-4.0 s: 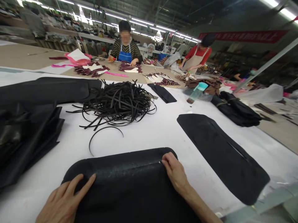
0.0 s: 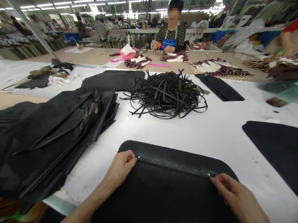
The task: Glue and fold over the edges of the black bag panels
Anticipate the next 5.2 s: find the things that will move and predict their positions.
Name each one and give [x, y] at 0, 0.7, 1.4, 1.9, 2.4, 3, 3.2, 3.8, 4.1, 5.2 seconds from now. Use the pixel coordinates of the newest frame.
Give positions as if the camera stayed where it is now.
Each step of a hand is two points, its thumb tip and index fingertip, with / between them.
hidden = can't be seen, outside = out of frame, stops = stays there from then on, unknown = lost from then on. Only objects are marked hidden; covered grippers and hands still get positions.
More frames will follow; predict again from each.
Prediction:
thin black strip: hidden hidden hidden hidden [141, 107] [155, 135] [160, 156] [178, 158] [174, 163] [171, 162]
left hand: [136, 158]/[134, 164] [134, 158]/[134, 161] [153, 176]/[167, 168] [135, 171]/[145, 167] [131, 115]/[132, 112] [132, 154]/[136, 161] [133, 151]/[134, 160] [140, 150]/[137, 154] stops
right hand: [211, 179]/[216, 190] [215, 177]/[222, 185] [185, 185]/[174, 169] unknown

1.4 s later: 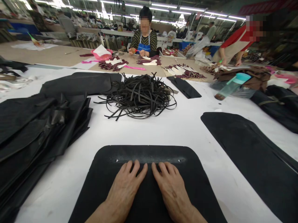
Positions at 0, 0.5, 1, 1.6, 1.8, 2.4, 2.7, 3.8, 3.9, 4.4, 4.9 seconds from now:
thin black strip: hidden hidden [117, 110] [132, 135] [136, 154] [153, 152] [151, 158] [148, 157] stops
left hand: [132, 176]/[146, 164] [114, 175]/[124, 169] [106, 118]/[108, 116] [108, 159]/[113, 165] [108, 155]/[110, 165] [117, 153]/[114, 158] [114, 156]/[115, 160] [116, 154]/[114, 160] [115, 154]/[112, 159] [113, 165]/[123, 159] [116, 168]/[136, 155]

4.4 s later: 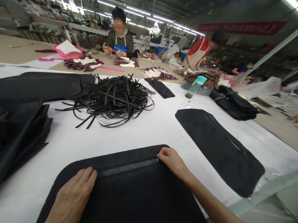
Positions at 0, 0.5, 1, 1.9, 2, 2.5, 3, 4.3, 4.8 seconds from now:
black bag panel with slit: [130, 190] [130, 190] [130, 190] [130, 190] [130, 190] [130, 190] [130, 190] [125, 207] [125, 200]
left hand: [83, 185]/[97, 173] [86, 188]/[113, 166] [94, 183]/[120, 164] [82, 190]/[105, 169] [78, 192]/[101, 172] [62, 195]/[84, 174] [107, 208]/[125, 189] [138, 176]/[143, 174] [137, 176]/[141, 177]
right hand: [159, 156]/[161, 160] [159, 154]/[161, 160] [158, 155]/[156, 157] [153, 169]/[145, 158] [157, 168]/[149, 158] [164, 162]/[157, 157] [130, 158]/[127, 155] [132, 150]/[133, 157] [155, 161]/[148, 158]

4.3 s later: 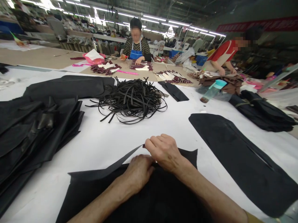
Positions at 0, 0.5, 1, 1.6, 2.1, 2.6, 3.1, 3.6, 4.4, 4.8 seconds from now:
black bag panel with slit: [140, 193] [139, 189] [140, 188] [140, 189] [139, 190] [140, 190] [139, 188] [139, 184] [140, 187] [139, 184]
left hand: [152, 168]/[157, 168] [151, 169]/[154, 171] [128, 167]/[131, 172] [115, 165]/[124, 163] [126, 168]/[129, 172] [127, 176]/[134, 168] [110, 178]/[124, 171] [110, 182]/[117, 175] [110, 180]/[119, 170] [96, 176]/[107, 168]
right hand: [149, 144]/[150, 150] [169, 158]/[162, 154] [166, 164]/[165, 169] [140, 167]/[135, 167] [139, 167]/[136, 169] [139, 172]/[135, 169] [165, 170]/[159, 166] [179, 166]/[171, 160] [142, 175]/[133, 171] [124, 178]/[114, 171]

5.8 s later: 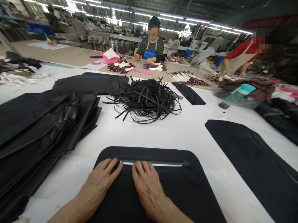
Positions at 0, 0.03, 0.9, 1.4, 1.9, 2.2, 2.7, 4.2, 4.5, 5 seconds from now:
left hand: [106, 173]/[123, 165] [105, 173]/[123, 165] [125, 163]/[132, 165] [127, 163]/[128, 164] [126, 159]/[129, 161] [125, 157]/[127, 160] [125, 155]/[127, 160] [127, 164]/[139, 158] [111, 164]/[124, 158] [142, 172]/[152, 164]
right hand: [138, 177]/[132, 165] [143, 177]/[136, 166] [145, 168]/[141, 168] [141, 164]/[138, 165] [139, 163]/[139, 165] [156, 160]/[153, 163] [162, 157]/[161, 163] [164, 157]/[163, 161] [164, 158]/[163, 162] [161, 163]/[160, 165]

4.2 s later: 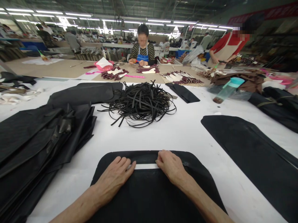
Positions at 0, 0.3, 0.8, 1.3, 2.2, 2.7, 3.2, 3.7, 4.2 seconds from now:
left hand: [124, 171]/[136, 163] [107, 172]/[121, 165] [140, 177]/[150, 167] [143, 176]/[150, 167] [151, 172]/[166, 164] [153, 171]/[170, 165] [140, 175]/[152, 164] [131, 194]/[137, 176] [130, 195]/[127, 176]
right hand: [161, 159]/[160, 163] [161, 159]/[160, 164] [158, 166]/[157, 168] [174, 163]/[175, 168] [175, 164]/[175, 164] [183, 158]/[182, 159] [180, 164]/[182, 164] [184, 157]/[184, 158] [124, 165]/[123, 168]

